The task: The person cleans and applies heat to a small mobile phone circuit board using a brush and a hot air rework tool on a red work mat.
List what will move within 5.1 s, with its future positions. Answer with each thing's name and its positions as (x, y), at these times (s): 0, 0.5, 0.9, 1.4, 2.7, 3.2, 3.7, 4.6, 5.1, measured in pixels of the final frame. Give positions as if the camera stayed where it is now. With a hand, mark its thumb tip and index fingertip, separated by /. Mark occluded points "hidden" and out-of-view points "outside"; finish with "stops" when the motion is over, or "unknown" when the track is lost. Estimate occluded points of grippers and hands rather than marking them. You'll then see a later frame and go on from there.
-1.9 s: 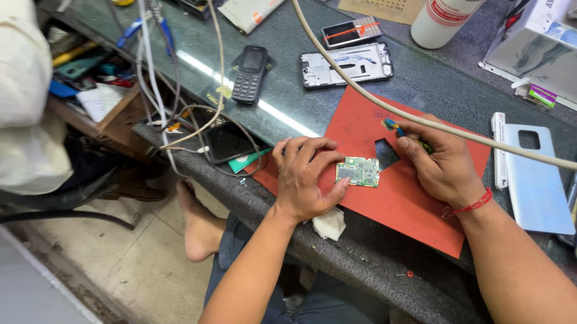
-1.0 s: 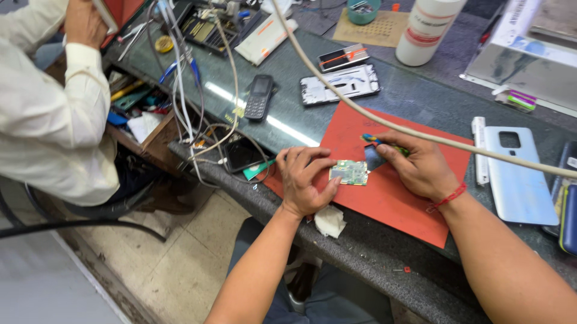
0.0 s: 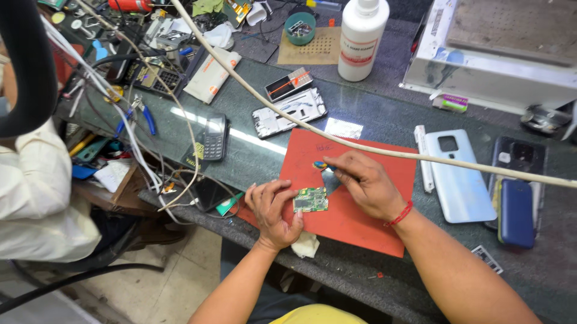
small green circuit board: (311, 200) (308, 199) (308, 210) (303, 214) (297, 209) stops
green and blue toothbrush: (337, 171) (340, 168) (374, 210) (331, 228) (317, 213) (326, 224) (336, 192) (325, 200) (327, 192)
left hand: (302, 213)/(293, 193) (306, 214)/(294, 188) (305, 223)/(296, 201) (304, 228)/(295, 203) (297, 224)/(290, 200) stops
right hand: (337, 176)/(324, 162) (341, 172)/(328, 160) (368, 213)/(368, 198) (330, 233)/(324, 216) (317, 227)/(312, 210) (326, 230)/(315, 212) (333, 202)/(315, 198) (327, 210)/(312, 202) (327, 201)/(315, 191)

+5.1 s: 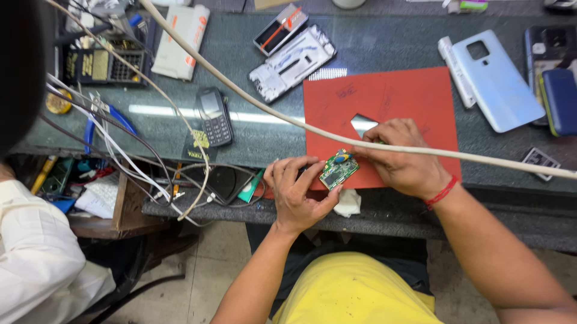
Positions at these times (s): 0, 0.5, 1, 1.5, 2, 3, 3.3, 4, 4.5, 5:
small green circuit board: (338, 170) (337, 158) (337, 158) (337, 158) (337, 158) (337, 158) (337, 158) (337, 158) (337, 158) (326, 153)
green and blue toothbrush: (364, 147) (408, 130) (394, 139) (398, 132) (387, 131) (388, 131) (392, 135) (401, 129) (398, 135) (398, 135)
black hot air rework gun with hose: hidden hidden hidden hidden hidden (10, 269) outside (295, 234) (269, 143) (272, 127)
left hand: (339, 189)/(324, 165) (332, 198)/(324, 167) (178, 174)/(164, 171) (196, 153)/(186, 154) (184, 135)/(178, 140) (44, 214)/(73, 202) outside/(34, 312) (240, 221)/(277, 215) (217, 120)/(246, 123) (227, 95)/(256, 102)
right hand: (366, 156)/(352, 149) (427, 141)/(424, 133) (413, 146)/(418, 136) (411, 140)/(414, 130) (399, 138)/(401, 128) (417, 142)/(415, 134) (407, 146)/(408, 140) (403, 145)/(401, 139) (353, 170)/(353, 142) (332, 166)/(340, 139)

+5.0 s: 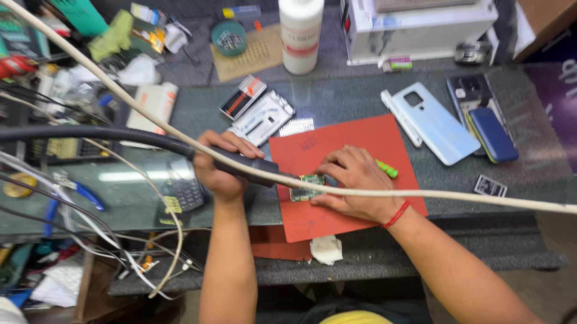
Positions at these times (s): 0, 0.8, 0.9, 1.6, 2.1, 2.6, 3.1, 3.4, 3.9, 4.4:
green and blue toothbrush: (377, 165) (377, 165) (380, 160) (408, 114) (397, 114) stops
black hot air rework gun with hose: (248, 168) (230, 178) (230, 177) (236, 176) (227, 179) (248, 161) (234, 162) (232, 166) (237, 162) (238, 162)
left hand: (199, 141)/(229, 145) (182, 165)/(223, 167) (181, 165)/(221, 168) (196, 168)/(225, 167) (193, 165)/(217, 165) (200, 134)/(228, 142) (196, 139)/(225, 150) (195, 143)/(224, 156) (202, 142)/(225, 152) (205, 142)/(229, 150)
right hand: (315, 201)/(320, 173) (337, 204)/(324, 172) (347, 202)/(326, 167) (378, 137)/(376, 124) (322, 214)/(297, 174) (321, 198)/(304, 175) stops

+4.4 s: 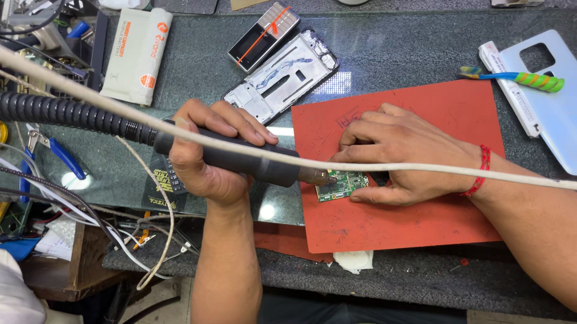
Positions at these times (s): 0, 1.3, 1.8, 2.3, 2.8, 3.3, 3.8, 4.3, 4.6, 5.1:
black hot air rework gun with hose: (239, 157) (243, 161) (237, 158) (238, 163) (238, 164) (239, 163) (238, 160) (235, 164) (228, 163) (227, 161)
left hand: (183, 129)/(227, 135) (194, 131)/(235, 140) (184, 135)/(227, 138) (183, 136)/(230, 144) (183, 140)/(229, 142) (181, 140)/(229, 142) (180, 139)/(228, 139) (174, 138)/(225, 145) stops

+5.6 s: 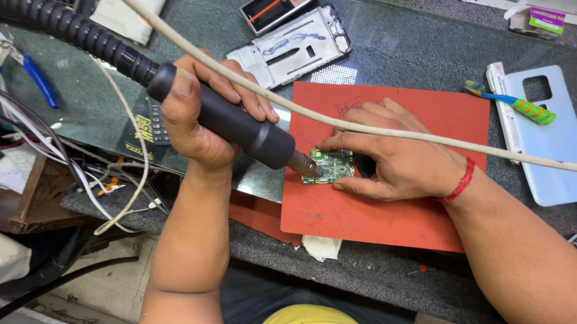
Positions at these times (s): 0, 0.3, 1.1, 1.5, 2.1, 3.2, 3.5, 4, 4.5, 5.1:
left hand: (180, 81)/(225, 100) (175, 75)/(221, 95) (183, 77)/(228, 95) (182, 77)/(231, 95) (184, 84)/(229, 92) (184, 82)/(230, 94) (183, 88)/(227, 93) (191, 87)/(231, 95) (185, 90)/(227, 95) (179, 91)/(224, 97)

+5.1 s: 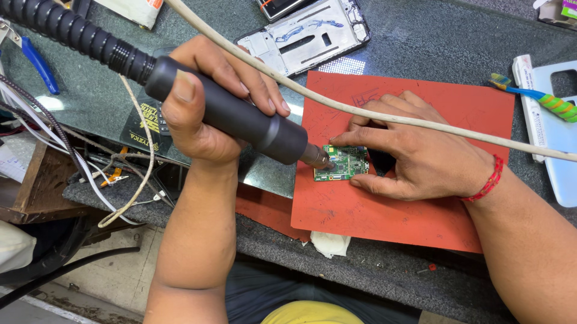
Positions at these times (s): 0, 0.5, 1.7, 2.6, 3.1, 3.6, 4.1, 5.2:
small green circuit board: (342, 163) (342, 163) (343, 165) (345, 165) (344, 165) (342, 165) (343, 166) (357, 165)
black hot air rework gun with hose: (236, 115) (242, 120) (248, 117) (246, 115) (251, 121) (256, 119) (253, 116) (259, 115)
left hand: (191, 84)/(237, 91) (190, 89)/(242, 96) (200, 88)/(244, 93) (196, 84)/(242, 91) (203, 87)/(248, 94) (203, 85)/(248, 90) (198, 82)/(246, 89) (173, 76)/(252, 85)
right hand: (357, 185)/(338, 146) (359, 183)/(341, 146) (359, 186)/(339, 147) (361, 186)/(340, 147) (359, 185)/(338, 146) (358, 186)/(339, 146) (359, 186)/(340, 147) (370, 179)/(356, 148)

